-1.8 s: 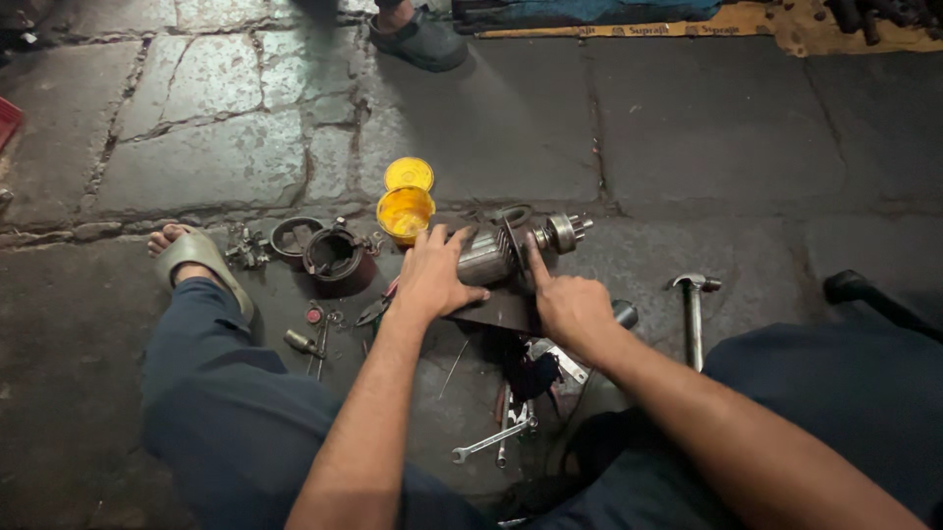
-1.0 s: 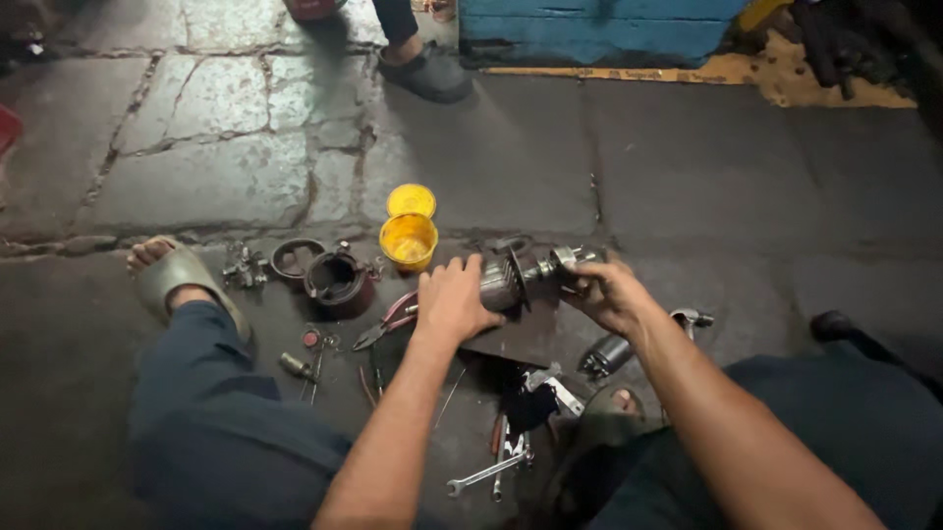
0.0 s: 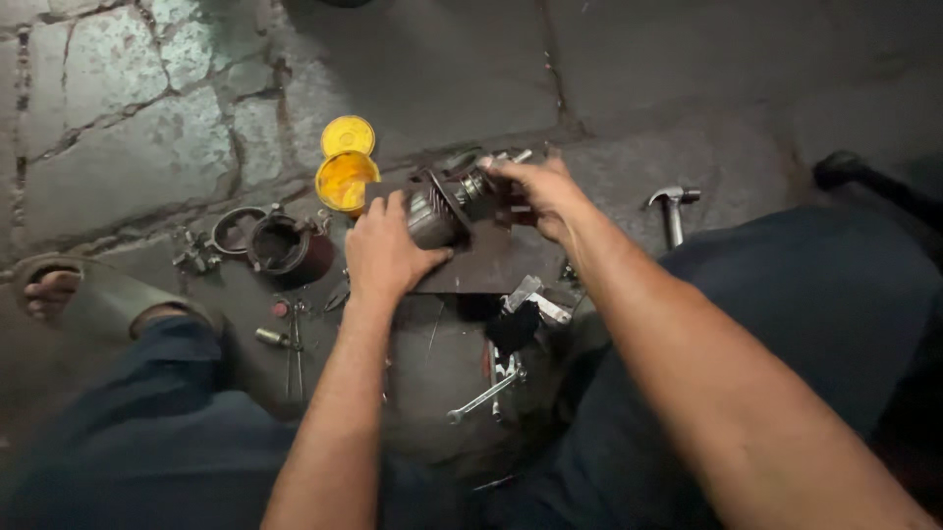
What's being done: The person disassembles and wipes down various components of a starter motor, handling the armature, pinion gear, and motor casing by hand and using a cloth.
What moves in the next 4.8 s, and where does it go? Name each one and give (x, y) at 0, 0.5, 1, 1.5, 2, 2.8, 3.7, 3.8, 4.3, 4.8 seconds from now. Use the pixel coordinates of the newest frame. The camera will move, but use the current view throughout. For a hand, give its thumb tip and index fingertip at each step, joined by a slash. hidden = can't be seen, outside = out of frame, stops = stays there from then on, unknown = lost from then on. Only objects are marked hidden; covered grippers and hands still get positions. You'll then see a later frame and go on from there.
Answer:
starter motor armature with round plate: (432, 215) (431, 215) (434, 213) (427, 209) (407, 207) (414, 194) (418, 200) (421, 200) stops
starter pinion gear drive: (477, 185) (495, 167) (490, 174) (492, 150) (373, 153) (397, 146) (407, 150) (414, 149) stops
left hand: (447, 254)/(402, 197) (447, 254)/(400, 196) (448, 253)/(400, 192) (445, 246)/(393, 186) (463, 213)/(400, 180) (451, 203)/(406, 166) (479, 210)/(406, 175) (481, 209)/(403, 170) (486, 217)/(418, 176) (481, 216)/(403, 170)
right hand: (487, 165)/(493, 174) (508, 171)/(514, 158) (489, 148)/(524, 156) (497, 158)/(538, 112) (385, 208)/(415, 3) (387, 194)/(422, 26) (380, 185)/(423, 32) (387, 183)/(424, 39) (394, 174)/(433, 46) (396, 176)/(436, 45)

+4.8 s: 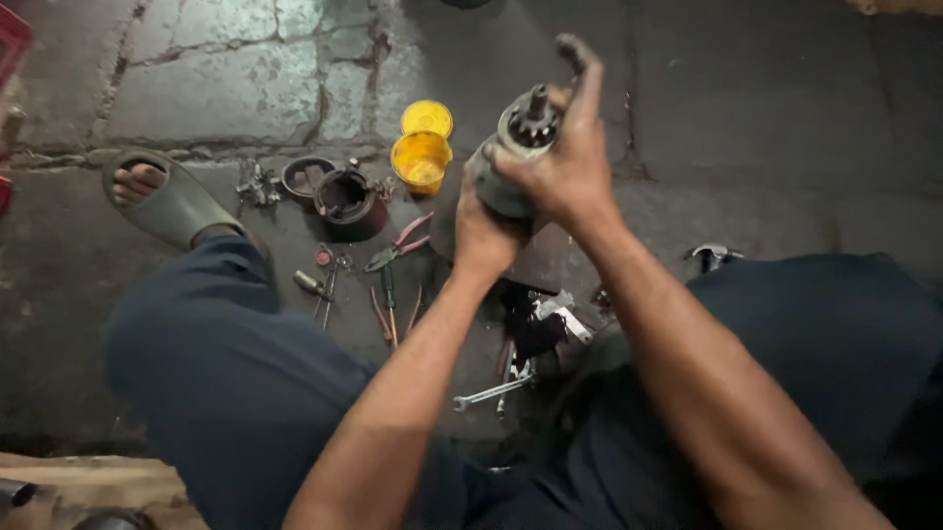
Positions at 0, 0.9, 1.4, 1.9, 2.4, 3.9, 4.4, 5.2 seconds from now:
starter pinion gear drive: (532, 125) (537, 127) (536, 105) (539, 125) (534, 90) (532, 126) (520, 139) (530, 114)
left hand: (551, 208)/(492, 151) (547, 205)/(491, 150) (552, 211)/(503, 154) (552, 208)/(497, 152) (553, 218)/(507, 168) (543, 220)/(505, 158) (534, 212)/(511, 166) (545, 215)/(507, 144)
right hand: (495, 149)/(568, 44) (500, 147)/(576, 41) (494, 131)/(580, 37) (509, 145)/(582, 41) (490, 124)/(577, 19) (495, 154)/(544, 71) (480, 162)/(543, 54) (485, 130)/(561, 27)

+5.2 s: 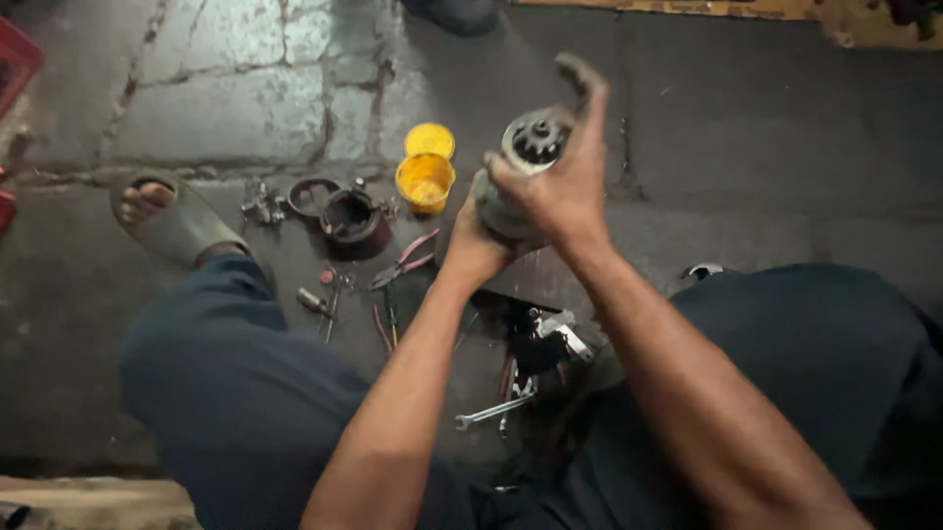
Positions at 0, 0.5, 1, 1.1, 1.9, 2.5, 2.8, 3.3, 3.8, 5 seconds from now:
starter pinion gear drive: (538, 140) (550, 130) (541, 155) (533, 156) (555, 116) (535, 156) (532, 151) (551, 127) (512, 156) (547, 129)
left hand: (549, 236)/(512, 168) (551, 237)/(505, 166) (542, 245)/(516, 175) (542, 239)/(515, 177) (543, 244)/(509, 172) (539, 236)/(520, 183) (542, 245)/(516, 177) (537, 249)/(504, 179) (534, 237)/(517, 191) (537, 237)/(509, 179)
right hand: (494, 155)/(569, 61) (505, 155)/(567, 76) (520, 204)/(506, 116) (504, 197)/(515, 115) (512, 140)/(559, 54) (501, 181)/(524, 113) (499, 182)/(525, 80) (510, 155)/(538, 75) (480, 178)/(507, 116) (511, 167)/(518, 104)

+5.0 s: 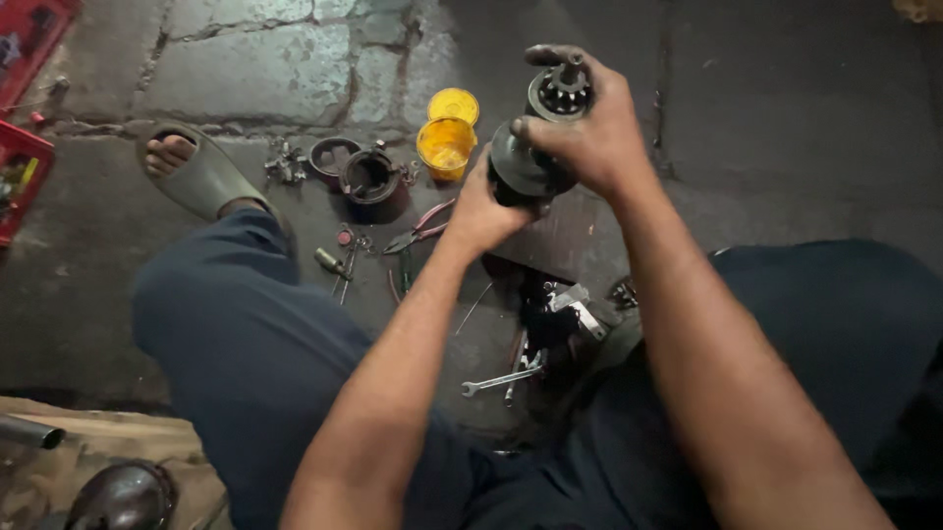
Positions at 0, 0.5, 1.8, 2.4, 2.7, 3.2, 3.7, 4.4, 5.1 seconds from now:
starter motor armature with round plate: (525, 165) (511, 181) (516, 174) (517, 174) (528, 174) (572, 185) (539, 213) (550, 232) (554, 232)
starter pinion gear drive: (561, 91) (538, 120) (548, 106) (548, 121) (564, 105) (643, 131) (611, 183) (614, 195) (609, 186)
left hand: (546, 208)/(521, 146) (551, 211)/(534, 155) (555, 215)/(531, 160) (544, 201)/(495, 156) (559, 226)/(501, 166) (572, 226)/(542, 162) (527, 251)/(512, 186) (457, 197)/(450, 211) (430, 249)/(443, 260)
right hand: (521, 130)/(533, 63) (499, 139)/(522, 86) (505, 141)/(523, 83) (505, 134)/(544, 98) (519, 120)/(555, 91) (614, 120)/(641, 111) (603, 167)/(616, 179) (611, 174)/(608, 187) (603, 168)/(598, 178)

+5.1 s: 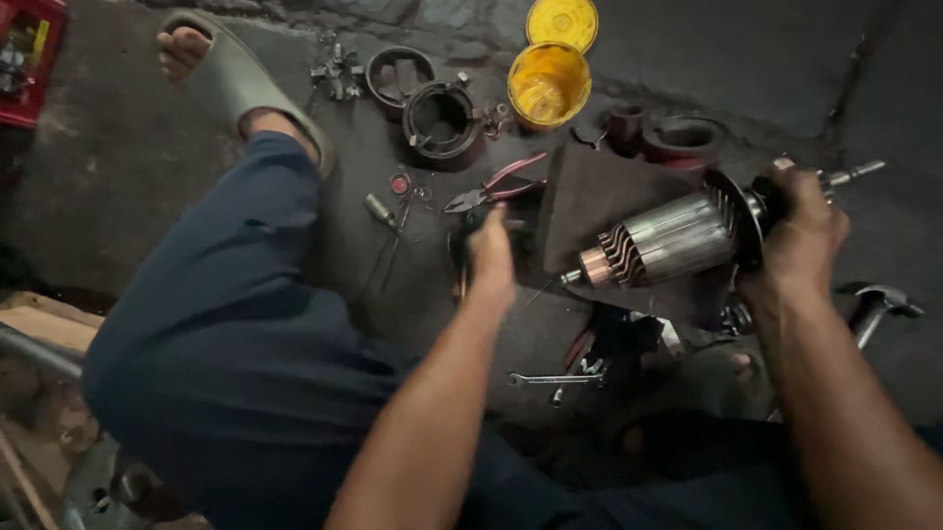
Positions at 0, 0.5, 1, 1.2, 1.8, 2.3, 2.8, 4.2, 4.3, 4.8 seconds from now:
starter motor armature with round plate: (678, 237) (672, 237) (671, 236) (655, 233) (662, 213) (719, 189) (695, 178) (670, 180) (682, 182) (684, 183)
starter pinion gear drive: (788, 196) (789, 188) (792, 189) (772, 191) (772, 175) (867, 164) (824, 132) (712, 146) (731, 147) (731, 153)
small metal collar ring: (423, 193) (423, 193) (426, 195) hidden hidden hidden hidden outside outside outside
left hand: (501, 207)/(514, 219) (427, 215)/(421, 199) (416, 202)/(405, 203) (423, 168)/(415, 166) (644, 160)/(626, 133) (694, 133)/(684, 117) (651, 129)/(655, 119) (778, 47)/outside (790, 120)/outside (782, 128)/(825, 19)
right hand: (791, 169)/(771, 177) (781, 165)/(768, 181) (785, 168)/(793, 181) (772, 167)/(765, 176) (778, 153)/(758, 162) (846, 136)/(880, 106) (753, 123)/(846, 41) (648, 155)/(724, 84) (659, 147)/(745, 71) (662, 152)/(746, 66)

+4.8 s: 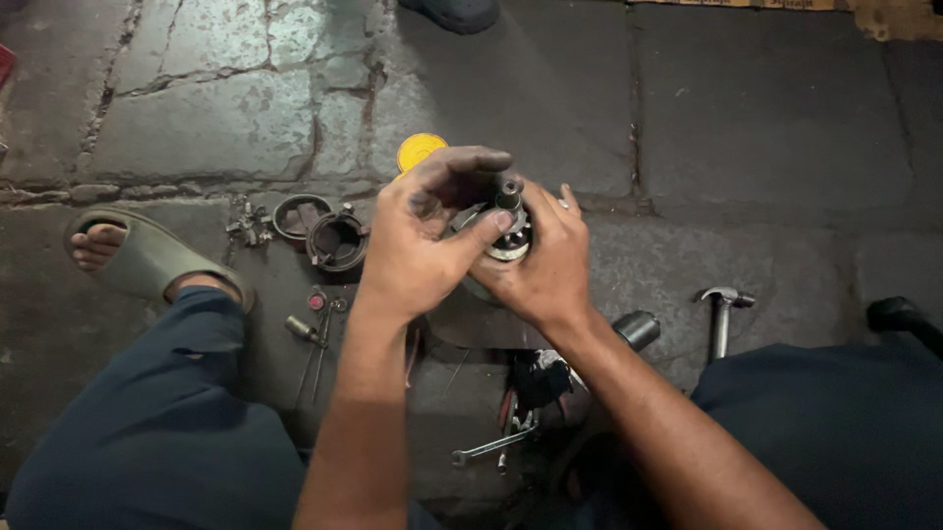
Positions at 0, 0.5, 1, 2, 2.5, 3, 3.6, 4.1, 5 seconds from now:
starter pinion gear drive: (508, 236) (502, 227) (512, 224) (513, 229) (519, 236) (515, 232) (517, 234) (515, 221) (537, 226)
small metal collar ring: (507, 199) (409, 133) (397, 143) (503, 175) (515, 185) (511, 206) (515, 211) (518, 204) (549, 212)
left hand: (504, 221)/(498, 160) (387, 163)/(391, 136) (370, 166)/(399, 141) (513, 197)/(447, 96) (520, 205)/(484, 101) (506, 228)/(499, 130) (503, 230)/(501, 134) (405, 201)/(403, 118) (339, 342)/(330, 343)
right hand: (464, 245)/(495, 182) (464, 249)/(495, 175) (472, 244)/(500, 171) (468, 241)/(500, 180) (477, 232)/(499, 192) (486, 233)/(502, 182) (478, 239)/(500, 178) (474, 240)/(506, 178) (491, 235)/(525, 180)

